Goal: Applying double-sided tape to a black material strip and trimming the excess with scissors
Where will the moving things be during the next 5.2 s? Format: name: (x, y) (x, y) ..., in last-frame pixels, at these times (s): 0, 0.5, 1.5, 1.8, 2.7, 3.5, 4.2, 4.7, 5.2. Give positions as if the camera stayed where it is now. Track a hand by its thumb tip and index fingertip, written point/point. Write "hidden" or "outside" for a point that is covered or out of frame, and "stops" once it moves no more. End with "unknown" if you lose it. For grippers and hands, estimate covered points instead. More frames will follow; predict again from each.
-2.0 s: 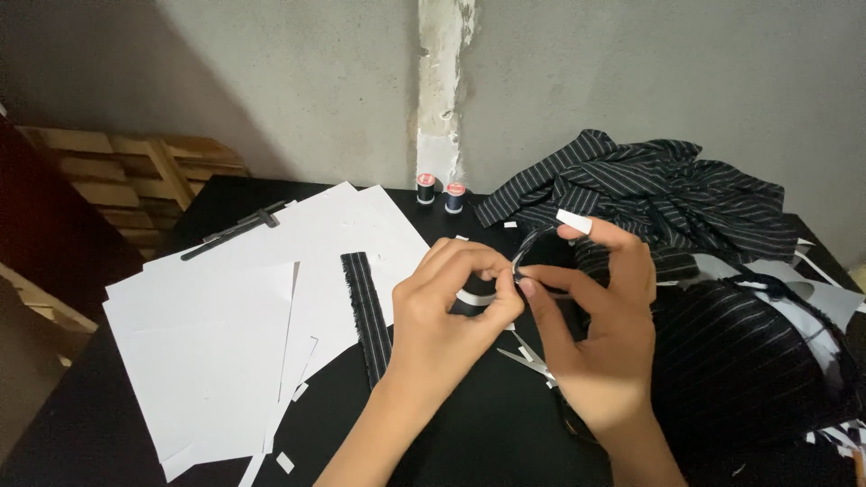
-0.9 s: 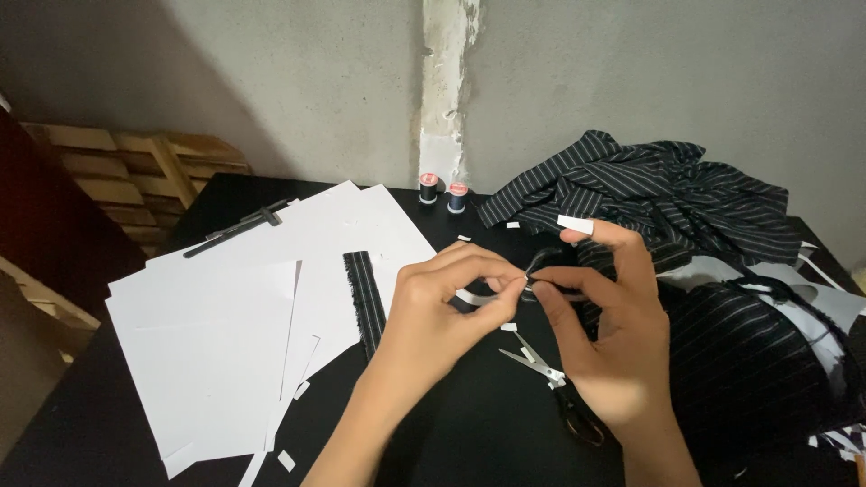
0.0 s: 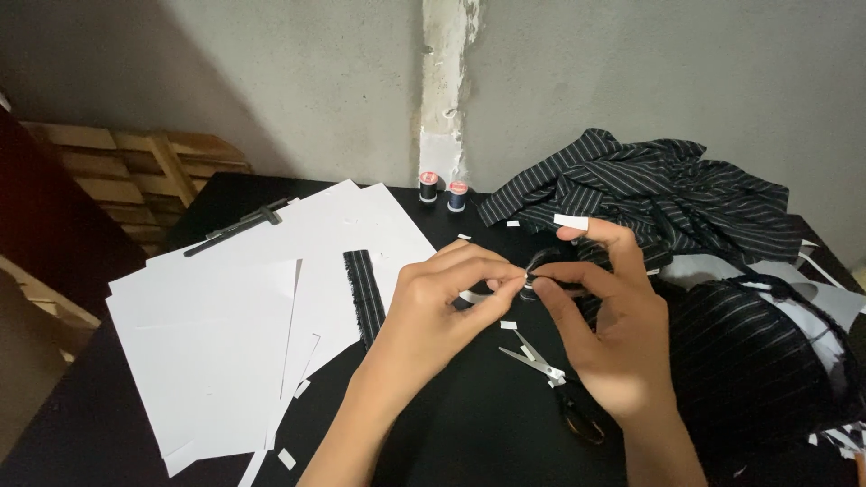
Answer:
narrow folded black pinstriped fabric strip: (533, 266) (536, 273) (537, 262) (511, 249) (504, 253) (503, 257) (491, 266) (495, 267) (501, 261)
small piece of white double-sided tape: (571, 222) (574, 221) (584, 218) (587, 199) (583, 240) (546, 223) (539, 227) (510, 257) (524, 255)
left hand: (522, 284)/(523, 283) (520, 279)/(525, 284) (469, 266)/(496, 257) (475, 232)/(498, 232) (448, 236)/(470, 250) (481, 244)/(487, 232) (478, 242)/(490, 230) (475, 243)/(490, 238) (507, 255)/(499, 235)
right hand: (542, 281)/(532, 279) (544, 279)/(536, 281) (595, 279)/(579, 276) (547, 262)/(589, 205) (519, 274)/(525, 273) (506, 272)/(510, 256) (497, 283)/(503, 282) (505, 275)/(506, 272) (509, 271)/(530, 264)

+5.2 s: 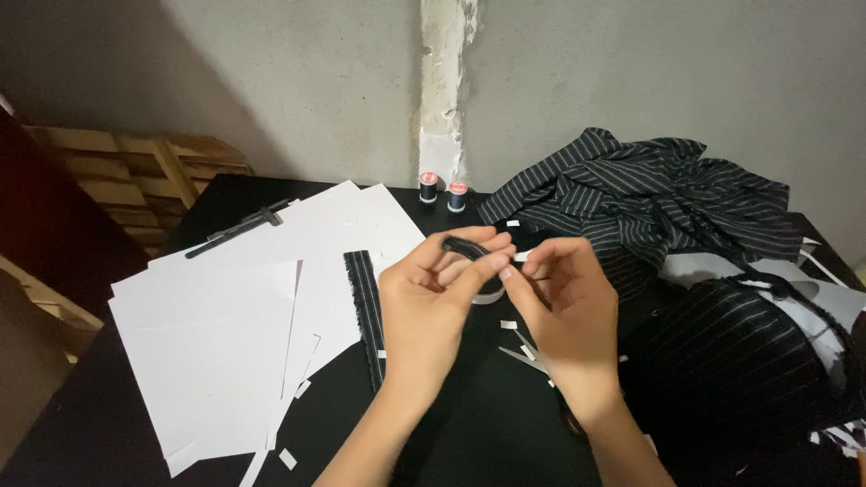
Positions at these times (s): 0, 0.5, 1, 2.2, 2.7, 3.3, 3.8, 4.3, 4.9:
narrow folded black pinstriped fabric strip: (498, 261) (481, 274) (483, 265) (497, 251) (512, 259) (507, 263) (510, 268) (532, 261) (535, 263)
small piece of white double-sided tape: (521, 256) (520, 228) (520, 225) (515, 263) (520, 260) (523, 264) (525, 266) hidden hidden
left hand: (503, 256)/(496, 236) (468, 242)/(474, 232) (456, 241)/(461, 252) (501, 252)/(514, 279) (517, 266)/(478, 322) (526, 265)/(527, 253) (503, 265)/(510, 265) (531, 268)/(539, 271) (530, 270)/(539, 268)
right hand: (507, 271)/(527, 265) (494, 285)/(491, 288) (508, 280)/(493, 277) (529, 266)/(526, 264) (535, 267)/(536, 266) (529, 268)/(533, 253) (554, 259)/(537, 251) (546, 270)/(545, 266) (549, 272)/(546, 268)

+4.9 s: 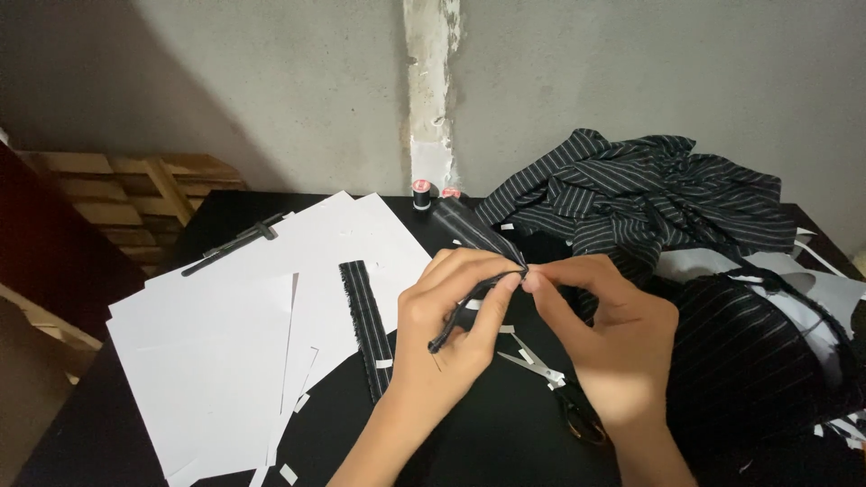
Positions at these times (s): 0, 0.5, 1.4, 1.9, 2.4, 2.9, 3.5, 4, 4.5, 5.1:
narrow folded black pinstriped fabric strip: (520, 271) (520, 274) (512, 278) (491, 267) (487, 294) (488, 271) (485, 269) (493, 282) (467, 296) (422, 268)
small piece of white double-sided tape: hidden (526, 284) (520, 281) (507, 267) (504, 303) (507, 276) hidden hidden hidden hidden
left hand: (514, 278)/(523, 276) (514, 281)/(526, 283) (504, 277)/(518, 286) (475, 267)/(484, 269) (479, 292)/(489, 282) (494, 275)/(485, 294) (490, 260)/(492, 291) (474, 259)/(489, 243) (432, 237)/(446, 260) (317, 204)/(349, 202)
right hand: (535, 279)/(532, 275) (536, 278)/(534, 282) (537, 279)/(534, 290) (586, 257)/(583, 251) (517, 334)/(520, 304) (515, 292)/(496, 278) (507, 293)/(491, 259) (504, 302)/(510, 320) (487, 327)/(506, 364) (502, 307)/(517, 350)

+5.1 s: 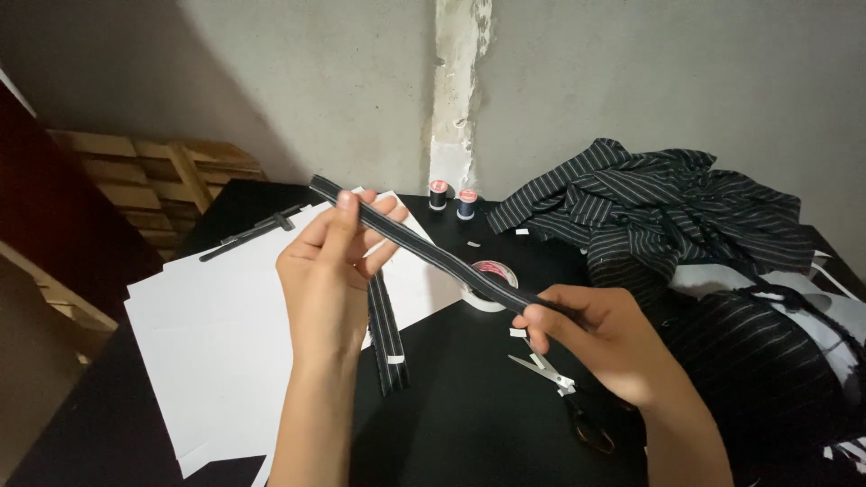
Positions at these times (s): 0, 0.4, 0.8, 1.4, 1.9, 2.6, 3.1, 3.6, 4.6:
narrow folded black pinstriped fabric strip: (452, 265) (453, 242) (463, 243) (425, 229) (427, 226) (437, 219) (452, 235) (442, 250) (675, 290)
left hand: (355, 196)/(383, 197) (483, 262)/(488, 240) (496, 277)/(502, 247) (475, 244)/(471, 274) (462, 230)/(495, 246) (498, 251)/(482, 277) (370, 205)/(391, 209) (350, 199)/(418, 187) (620, 369)/(628, 343)
right hand: (528, 309)/(540, 352) (554, 265)/(533, 338) (527, 292)/(520, 296) (526, 285)/(531, 295) (525, 288)/(526, 299) (517, 295)/(519, 284) (566, 276)/(574, 267) (562, 276)/(560, 288) (719, 228)/(715, 241)

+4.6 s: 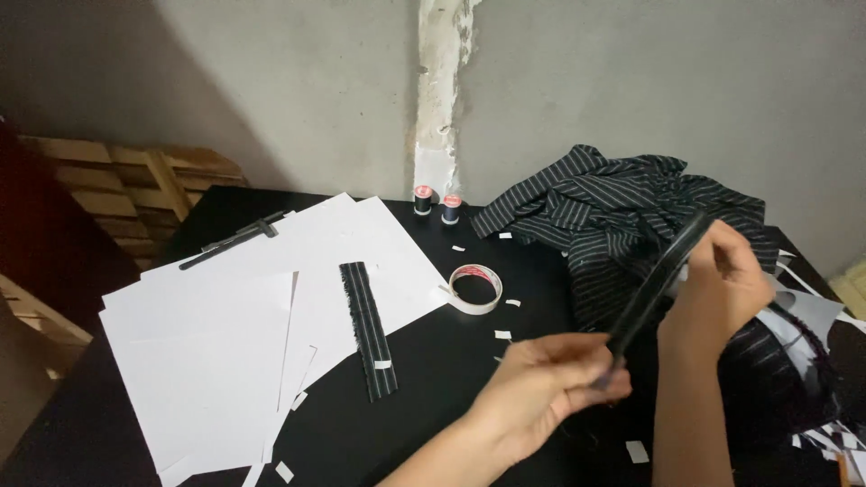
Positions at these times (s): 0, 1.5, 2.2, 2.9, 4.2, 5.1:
narrow folded black pinstriped fabric strip: (654, 288) (454, 395) (450, 390) (452, 326) (459, 340) (476, 364)
small piece of white double-sided tape: hidden (522, 363) (511, 358) (497, 353) (495, 359) (493, 362)
left hand: (604, 365)/(611, 340) (459, 352)/(421, 341) (456, 391)/(441, 390) (455, 325)/(445, 321) (478, 352)/(477, 352) (489, 369)/(489, 361)
right hand: (692, 228)/(689, 241) (526, 361)/(531, 354) (507, 354)/(507, 343) (503, 365)/(506, 330) (502, 366)/(513, 343) (495, 368)/(512, 343)

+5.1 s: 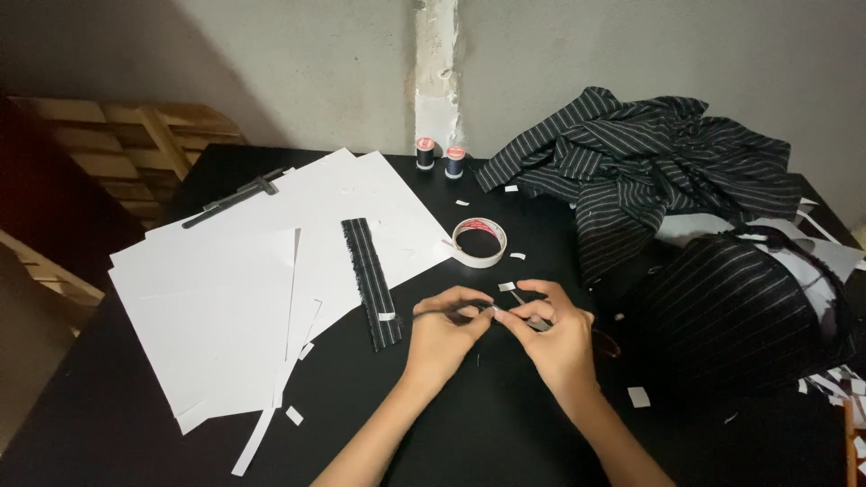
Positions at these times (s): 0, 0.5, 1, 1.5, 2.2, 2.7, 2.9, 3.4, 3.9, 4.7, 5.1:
narrow folded black pinstriped fabric strip: (476, 311) (472, 307) (482, 313) (482, 324) (481, 322) (480, 322) (482, 323) (480, 321) (479, 314) (475, 313) (449, 297)
small piece of white double-sided tape: (494, 310) (499, 309) (501, 306) (506, 312) (507, 312) hidden hidden hidden (501, 309) (513, 304) (491, 289)
left hand: (489, 316)/(489, 308) (496, 312)/(503, 301) (496, 307)/(506, 307) (500, 313)/(512, 309) (498, 310)/(509, 307) (497, 313)/(507, 311) (500, 314)/(510, 312) (496, 313)/(506, 311) (490, 309)/(502, 305) (497, 306)/(506, 303) (476, 289)/(481, 283)
right hand: (495, 315)/(512, 290) (507, 306)/(510, 307) (510, 308)/(506, 308) (516, 314)/(510, 308) (517, 311)/(509, 310) (510, 313)/(506, 313) (509, 315)/(507, 313) (507, 315)/(503, 312) (513, 314)/(505, 310) (533, 308)/(527, 303) (525, 303)/(530, 307)

